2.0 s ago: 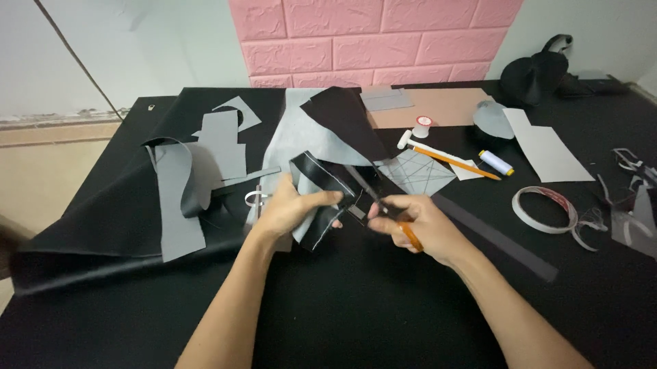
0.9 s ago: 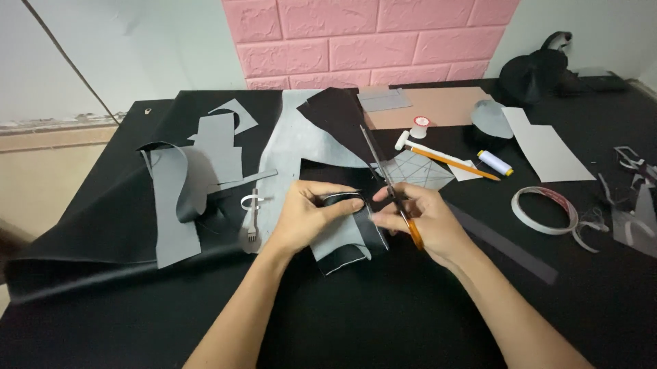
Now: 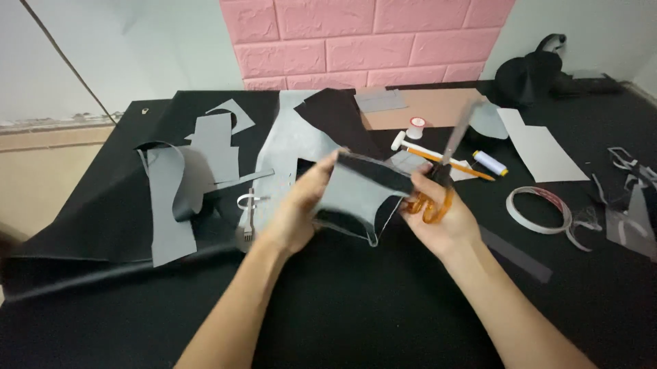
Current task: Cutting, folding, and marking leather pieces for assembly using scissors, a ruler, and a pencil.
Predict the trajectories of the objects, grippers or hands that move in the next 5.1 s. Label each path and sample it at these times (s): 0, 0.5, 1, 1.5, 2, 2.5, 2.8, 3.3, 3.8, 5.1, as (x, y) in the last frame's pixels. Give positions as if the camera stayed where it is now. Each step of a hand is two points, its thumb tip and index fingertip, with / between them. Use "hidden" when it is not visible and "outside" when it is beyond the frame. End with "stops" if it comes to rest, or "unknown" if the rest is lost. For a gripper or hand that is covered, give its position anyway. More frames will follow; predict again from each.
orange-handled scissors: (442, 172) (444, 174) (423, 178) (394, 192) (367, 214) (368, 214) (368, 216) (369, 215) (369, 216) (361, 222)
stitched black and grey leather pouch: (361, 197) (366, 204) (367, 212) (322, 202) (323, 210) (322, 212) (322, 213) (322, 213) (321, 213) (302, 219)
left hand: (336, 173)/(353, 146) (370, 186)/(359, 175) (393, 220)/(356, 181) (345, 182)/(339, 165) (342, 186)/(335, 178) (347, 189)/(339, 182) (348, 190)/(341, 183) (344, 190)/(335, 180) (347, 191)/(339, 183) (338, 210)/(335, 196)
right hand: (408, 175)/(422, 164) (407, 172)/(425, 174) (384, 189)/(402, 184) (371, 208)/(372, 186) (348, 226)/(365, 242) (347, 227)/(364, 239) (344, 227)/(361, 238) (341, 226)/(359, 240) (341, 226)/(358, 238) (349, 251)/(346, 229)

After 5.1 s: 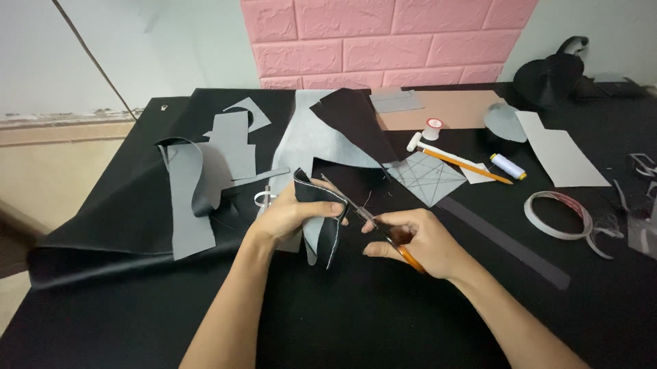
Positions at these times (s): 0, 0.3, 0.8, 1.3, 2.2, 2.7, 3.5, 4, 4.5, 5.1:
orange-handled scissors: (378, 225) (510, 181) (422, 199) (441, 185) (420, 193) (388, 226) stops
stitched black and grey leather pouch: (320, 220) (335, 221) (350, 208) (361, 202) (345, 211) (336, 211) (335, 211) (334, 210) (336, 211) (338, 215)
left hand: (356, 213)/(353, 199) (361, 222)/(360, 205) (385, 221)/(366, 200) (369, 189)/(368, 175) (348, 184)/(342, 186) (350, 179)/(346, 177) (348, 185)/(342, 186) (346, 184)/(341, 185) (346, 180)/(345, 190) (347, 183)/(345, 195)
right hand: (365, 253)/(362, 232) (519, 172)/(482, 158) (383, 216)/(394, 188) (395, 195)/(415, 183) (392, 199)/(406, 182) (363, 241)/(363, 221) (368, 239)/(362, 224) stops

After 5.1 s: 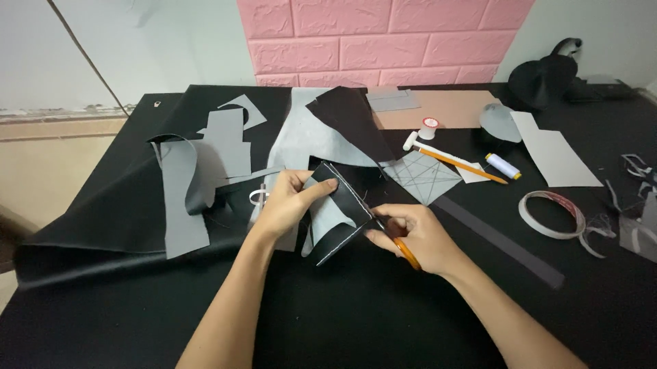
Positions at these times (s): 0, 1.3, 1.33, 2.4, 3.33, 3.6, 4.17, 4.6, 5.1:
orange-handled scissors: (380, 223) (384, 221) (384, 221) (381, 216) (410, 194) (419, 193) (444, 190) stops
stitched black and grey leather pouch: (335, 213) (341, 215) (341, 215) (342, 217) (348, 212) (354, 211) (378, 219) (381, 224) (377, 233)
left hand: (345, 181)/(342, 193) (347, 181)/(345, 198) (347, 181)/(346, 199) (340, 184)/(347, 188) (334, 183)/(337, 175) (339, 187)/(342, 176) (368, 180)/(364, 186) (391, 210)/(384, 182) (374, 193)/(375, 189)
right hand: (361, 236)/(355, 223) (361, 238)/(354, 226) (361, 238)/(356, 228) (365, 237)/(364, 204) (428, 213)/(419, 206) (389, 196)/(396, 169) (397, 195)/(386, 183) (385, 200)/(388, 179) (387, 206)/(384, 182)

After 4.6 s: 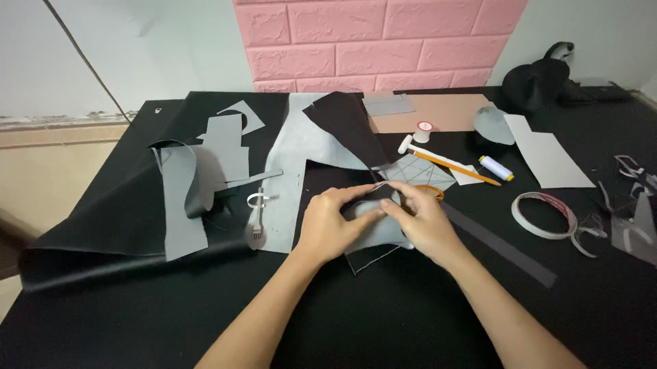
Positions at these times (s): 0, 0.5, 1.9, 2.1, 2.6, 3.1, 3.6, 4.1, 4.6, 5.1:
stitched black and grey leather pouch: (375, 227) (371, 235) (372, 192) (378, 187) (383, 177) (393, 172) (387, 178) (388, 184) (402, 192) (370, 210)
left hand: (384, 212)/(377, 185) (367, 196)/(369, 192) (385, 214)/(344, 144) (393, 226)/(349, 143) (366, 190)/(309, 143) (380, 204)/(372, 189) (378, 192)/(371, 185) (383, 224)/(385, 219) (406, 244)/(405, 242) (394, 278)/(393, 265)
right hand: (379, 203)/(382, 182) (380, 209)/(377, 185) (392, 195)/(406, 182) (400, 190)/(410, 179) (378, 206)/(388, 185) (379, 205)/(380, 196) (391, 196)/(385, 200) (397, 191)/(404, 183) (420, 184)/(429, 176) (394, 205)/(389, 196)

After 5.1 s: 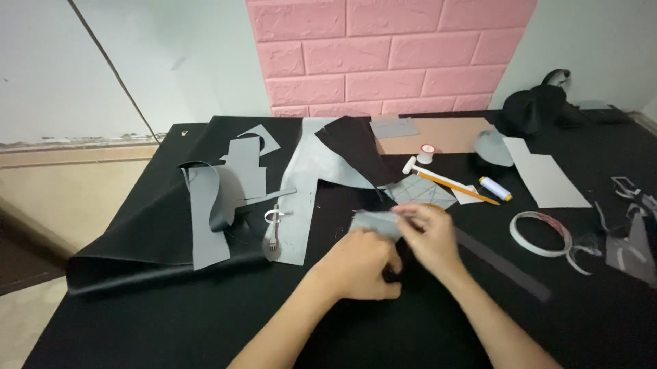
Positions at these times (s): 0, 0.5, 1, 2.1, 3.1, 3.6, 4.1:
stitched black and grey leather pouch: (375, 225) (356, 311) (353, 307) (340, 241) (326, 262) (331, 199) (343, 215)
square leather piece with pencil-marked grey back: (420, 192) (420, 192) (420, 192) (453, 161) (356, 221) (348, 227) (361, 247)
orange pencil: (459, 189) (459, 189) (459, 189) (442, 183) (449, 200) stops
left hand: (396, 288)/(395, 277) (299, 197)/(300, 200) (329, 208)/(331, 205) (346, 219)/(341, 200) (332, 216)/(334, 197) (320, 194)/(333, 189) (364, 231)/(356, 203)
right hand: (397, 221)/(393, 213) (350, 278)/(351, 268) (417, 204)/(414, 202) (465, 174)/(467, 170) (408, 228)/(388, 211) (366, 234)/(367, 220) (380, 220)/(393, 193)

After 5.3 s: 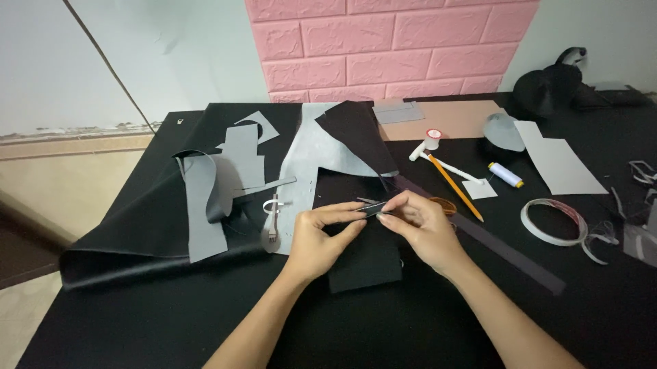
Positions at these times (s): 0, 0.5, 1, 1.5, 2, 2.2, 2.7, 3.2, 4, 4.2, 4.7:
stitched black and grey leather pouch: (364, 210) (363, 208) (360, 210) (358, 209) (355, 271) (351, 268) (393, 241) (358, 210) (377, 192) stops
square leather piece with pencil-marked grey back: (364, 252) (363, 245) (364, 248) (361, 247) (355, 237) (351, 233) (356, 239) (358, 245) (401, 202) stops
left hand: (365, 222)/(367, 211) (363, 219)/(360, 205) (366, 221)/(359, 200) (365, 217)/(356, 202) (353, 211)/(347, 200) (348, 207)/(341, 196) (355, 213)/(351, 200) (359, 216)/(352, 204) (374, 228)/(378, 213) (364, 220)/(368, 221) (379, 241)/(380, 242)
right hand: (380, 221)/(380, 207) (390, 214)/(390, 212) (380, 216)/(375, 200) (385, 215)/(381, 203) (381, 205)/(370, 204) (380, 232)/(380, 195) (387, 226)/(378, 194) (382, 212)/(376, 201) (414, 190)/(407, 175) (412, 191)/(406, 178) (417, 195)/(419, 189)

